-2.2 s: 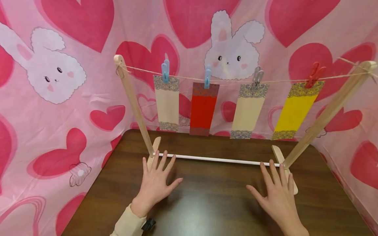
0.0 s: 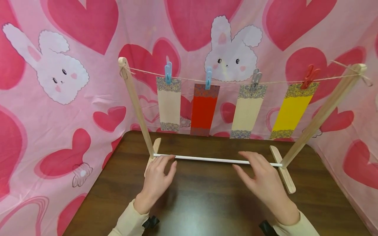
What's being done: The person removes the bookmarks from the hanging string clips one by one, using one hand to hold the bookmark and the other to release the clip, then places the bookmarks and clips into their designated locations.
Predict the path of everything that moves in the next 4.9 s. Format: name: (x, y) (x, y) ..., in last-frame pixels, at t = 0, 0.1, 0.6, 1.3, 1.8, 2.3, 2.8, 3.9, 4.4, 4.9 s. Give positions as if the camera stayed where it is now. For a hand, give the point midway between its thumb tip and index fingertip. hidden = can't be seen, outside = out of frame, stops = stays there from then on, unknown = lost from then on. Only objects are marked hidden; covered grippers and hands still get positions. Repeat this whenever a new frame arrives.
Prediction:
left hand: (175, 161) (175, 160) (173, 155) (171, 144) (167, 133) (161, 124) (157, 119) (160, 117) stops
right hand: (237, 161) (235, 159) (225, 150) (214, 138) (204, 128) (194, 114) (182, 93) (164, 66) stops

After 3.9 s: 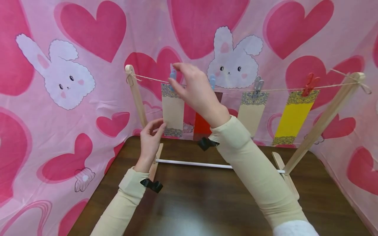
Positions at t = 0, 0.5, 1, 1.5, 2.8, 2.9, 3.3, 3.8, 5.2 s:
cream bookmark with patterned ends: (173, 112) (173, 113) (173, 114) (172, 114) (171, 117) (171, 117) (170, 120) (169, 123) (171, 132)
light blue clothespin: (173, 79) (173, 81) (173, 81) (172, 82) (170, 76) (170, 76) (173, 80) (179, 86) (207, 109)
left hand: (164, 122) (165, 123) (164, 124) (163, 125) (163, 128) (162, 129) (161, 131) (161, 135) (162, 143)
right hand: (169, 73) (170, 73) (169, 75) (169, 76) (169, 71) (168, 72) (172, 77) (179, 83) (208, 107)

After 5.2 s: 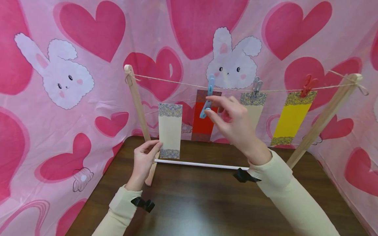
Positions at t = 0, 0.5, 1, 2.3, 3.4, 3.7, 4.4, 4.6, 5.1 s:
cream bookmark with patterned ends: (170, 132) (171, 135) (172, 140) (172, 152) (171, 162) (170, 165) (170, 171) (169, 173) (168, 181)
light blue clothespin: (206, 109) (217, 115) (224, 123) (245, 142) (260, 161) (263, 164) (269, 169) stops
left hand: (160, 144) (161, 146) (161, 151) (160, 162) (159, 172) (159, 175) (159, 180) (159, 182) (158, 189)
right hand: (207, 107) (220, 114) (228, 124) (249, 142) (266, 163) (269, 166) (276, 171) stops

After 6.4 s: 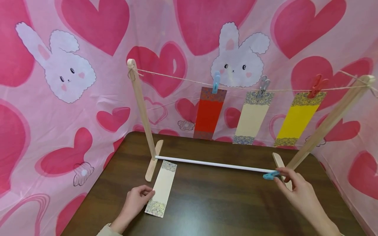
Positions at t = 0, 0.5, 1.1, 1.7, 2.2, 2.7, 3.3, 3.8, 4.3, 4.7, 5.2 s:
light blue clothespin: (272, 175) (272, 178) (270, 181) (268, 186) (268, 190) (268, 192) (268, 195) (267, 198) stops
left hand: (153, 195) (152, 197) (154, 196) (158, 185) (161, 182) (164, 181) stops
right hand: (278, 177) (279, 180) (278, 183) (275, 189) (274, 193) (273, 196) (273, 199) (272, 206) (271, 208) (270, 205) (269, 197)

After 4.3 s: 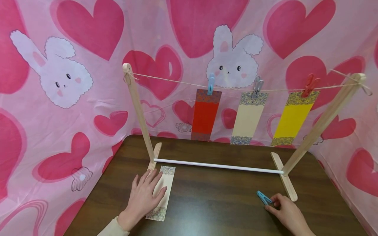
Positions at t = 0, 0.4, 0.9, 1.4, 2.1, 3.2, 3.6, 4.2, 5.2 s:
left hand: (163, 183) (163, 183) (163, 182) (166, 180) (170, 175) (174, 164) (177, 159) (181, 151) (187, 139)
right hand: (270, 207) (269, 205) (268, 197) (263, 191) (259, 183) (259, 164) (256, 156) (251, 147) (240, 127)

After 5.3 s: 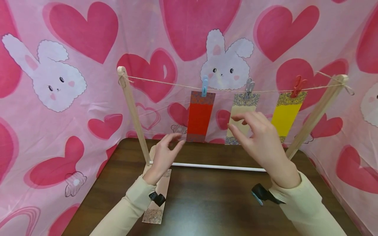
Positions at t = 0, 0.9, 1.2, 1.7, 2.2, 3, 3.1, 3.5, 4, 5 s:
light blue clothespin: (204, 87) (204, 87) (204, 87) (204, 87) (205, 87) (205, 88) (205, 88) (205, 87) (206, 82) (211, 79)
left hand: (183, 139) (187, 134) (188, 134) (189, 133) (190, 135) (188, 136) stops
right hand: (231, 124) (217, 93) (214, 84) (207, 79) (204, 78) (207, 79) (207, 78) (208, 77) (209, 73) (214, 72)

